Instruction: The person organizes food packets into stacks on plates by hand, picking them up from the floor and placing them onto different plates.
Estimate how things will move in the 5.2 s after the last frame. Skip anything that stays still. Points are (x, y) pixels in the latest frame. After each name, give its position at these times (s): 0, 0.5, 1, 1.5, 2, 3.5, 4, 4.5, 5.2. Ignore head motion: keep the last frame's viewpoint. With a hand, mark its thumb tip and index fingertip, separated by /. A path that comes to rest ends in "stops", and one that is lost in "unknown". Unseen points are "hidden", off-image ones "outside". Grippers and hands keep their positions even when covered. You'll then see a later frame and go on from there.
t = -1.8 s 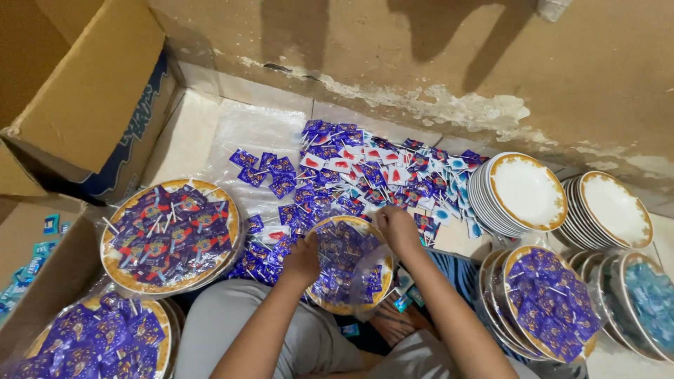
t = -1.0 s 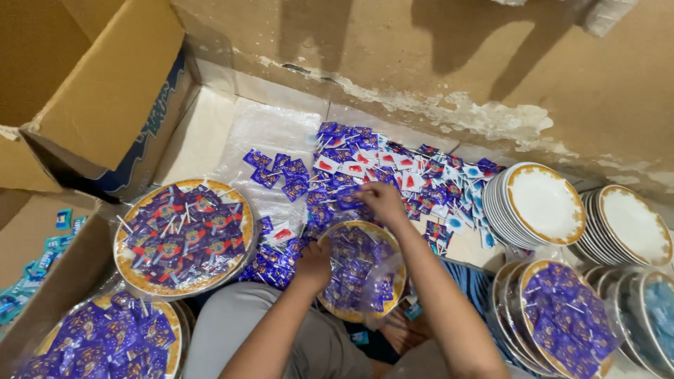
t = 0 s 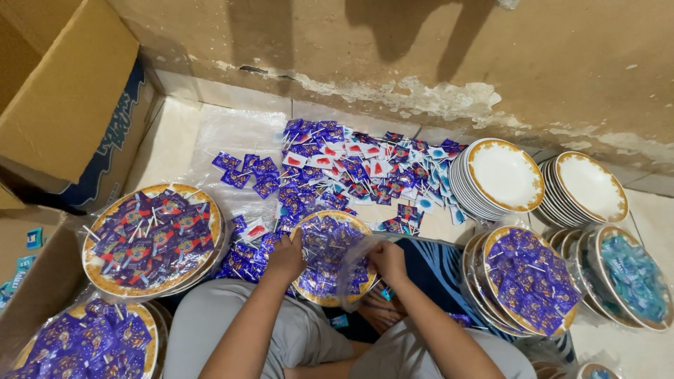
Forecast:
clear plastic bag: (351, 267) (350, 267) (333, 276) (347, 269) (337, 277) (344, 276) (346, 258) (351, 270) (352, 271)
purple lollipop packet: hidden hidden hidden hidden hidden hidden (274, 225) (400, 255) (359, 266)
left hand: (305, 264)/(298, 232) (300, 260)/(298, 233) (295, 254)/(297, 231) (300, 261)/(298, 233) (300, 262)/(298, 233) (299, 253)/(299, 233) (302, 255)/(297, 238) (299, 256)/(299, 233) (307, 264)/(300, 234)
right hand: (367, 256)/(370, 255) (354, 209)/(349, 208) (291, 198)/(292, 198) (325, 202)/(318, 195) (297, 209)/(295, 201) (318, 224)/(313, 222) (274, 216)/(274, 216) (413, 253)/(413, 251) (371, 258)/(372, 258)

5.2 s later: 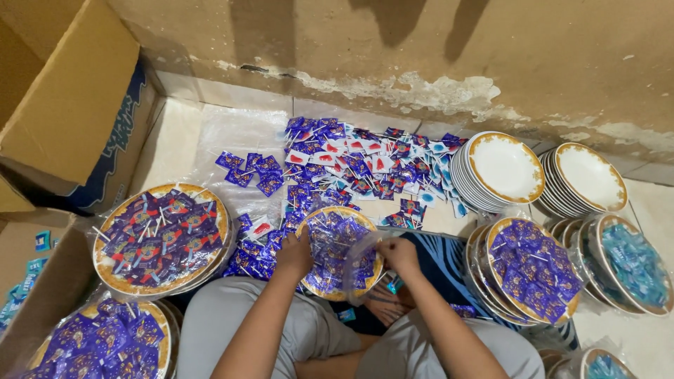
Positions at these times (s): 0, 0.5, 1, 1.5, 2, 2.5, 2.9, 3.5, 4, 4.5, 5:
clear plastic bag: (356, 264) (346, 272) (355, 262) (356, 263) (353, 263) (346, 275) (356, 252) (356, 264) (352, 264) (353, 265) (347, 274)
purple lollipop packet: hidden (293, 217) (344, 190) (363, 262) (360, 267) hidden hidden hidden hidden hidden hidden
purple lollipop packet: hidden hidden hidden hidden hidden hidden (277, 242) (383, 279) (359, 274) hidden hidden
right hand: (375, 251)/(376, 251) (298, 214)/(292, 209) (348, 189)/(351, 180) (371, 251)/(373, 246) (374, 248)/(367, 244) (293, 215)/(288, 213) (276, 225)/(275, 226) (390, 280)/(387, 282) (356, 257)/(357, 254) (367, 255)/(363, 256) (315, 213)/(316, 205)

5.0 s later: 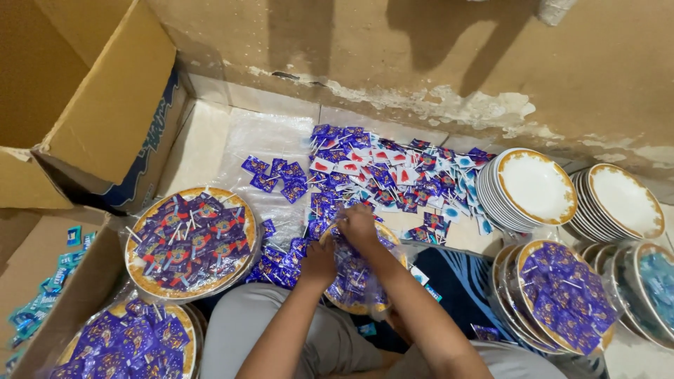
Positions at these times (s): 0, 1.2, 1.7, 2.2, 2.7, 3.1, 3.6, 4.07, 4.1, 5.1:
clear plastic bag: (369, 285) (377, 276) (381, 278) (376, 277) stops
purple lollipop packet: hidden hidden hidden hidden hidden (356, 209) (373, 205) (421, 275) (417, 278) (392, 280)
right hand: (339, 221)/(340, 213) (371, 275)/(371, 275) (416, 260)/(417, 261) (376, 213)/(370, 210) (391, 200)/(388, 199) (366, 214)/(363, 221) (384, 199)/(385, 197) (424, 264)/(424, 259) (421, 269)/(420, 264) (376, 208)/(375, 197)

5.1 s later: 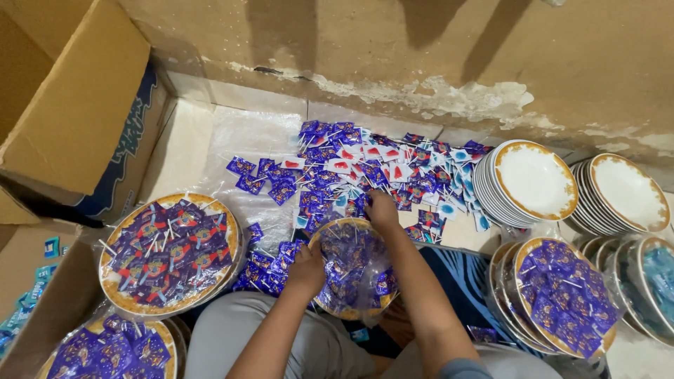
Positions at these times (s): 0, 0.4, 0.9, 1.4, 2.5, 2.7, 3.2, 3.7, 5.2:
purple lollipop packet: (360, 203) (397, 208) (384, 283) (385, 280) (384, 284) (385, 282) hidden hidden hidden
purple and white packet with red lollipop: hidden hidden hidden hidden (355, 188) (379, 198) (412, 284) (389, 279) (372, 286)
left hand: (318, 268)/(316, 244) (318, 264)/(316, 243) (322, 268)/(317, 243) (323, 269)/(317, 244) (317, 260)/(317, 244) (317, 261)/(316, 244) (323, 267)/(317, 243) (325, 269)/(318, 243) (339, 280)/(316, 253)
right hand: (368, 207)/(366, 195) (400, 209)/(404, 204) (391, 277)/(393, 276) (416, 247)/(414, 247) (358, 198)/(357, 196) (386, 201)/(379, 196) (422, 273)/(412, 269) (400, 268)/(394, 258) (406, 283)/(413, 269)

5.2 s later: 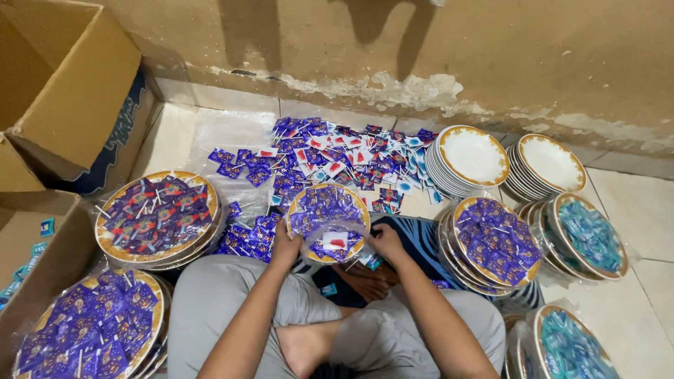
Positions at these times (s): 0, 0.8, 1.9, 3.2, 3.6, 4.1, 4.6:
clear plastic bag: (333, 237) (330, 231) (335, 236) (328, 243) (326, 244) (327, 250) (328, 250)
left hand: (305, 230)/(286, 213) (310, 249)/(305, 237) (310, 255)/(310, 244) (301, 247)/(295, 250) (292, 242)/(290, 234) (295, 254)/(296, 242) (292, 254)/(292, 253)
right hand: (366, 239)/(372, 229) (336, 251)/(341, 249) (369, 239)/(377, 217) (368, 259)/(370, 261) (363, 248)/(362, 247) (377, 253)/(379, 258) (376, 257)/(379, 261)

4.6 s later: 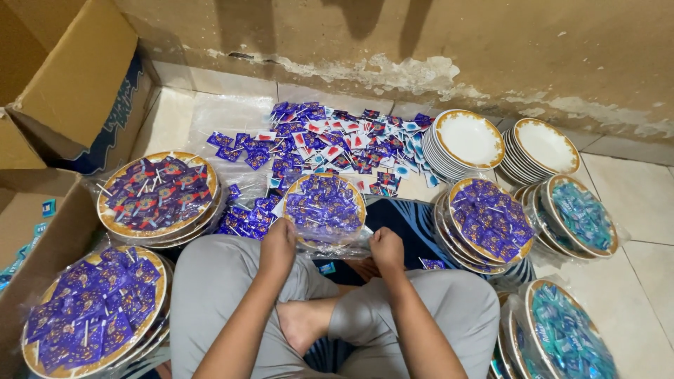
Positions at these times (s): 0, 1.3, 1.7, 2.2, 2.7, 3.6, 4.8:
gold-rimmed plate of purple lollipop packets: (324, 212) (349, 180) (360, 173) (372, 172) (345, 185) (432, 200) (506, 214)
clear plastic bag: (327, 231) (321, 210) (326, 205) (340, 212) (341, 219) (428, 210) (502, 218)
left hand: (292, 234)/(292, 233) (250, 237)/(253, 229) (351, 236)/(359, 234) (323, 241)/(332, 238) (302, 188)/(317, 187) (385, 196)/(393, 195) (463, 189)/(451, 184)
right hand: (375, 238)/(377, 242) (380, 194)/(385, 194) (386, 195)/(393, 192) (398, 194)/(404, 189) (379, 202)/(388, 186) (461, 229)/(450, 216) (517, 239)/(558, 238)

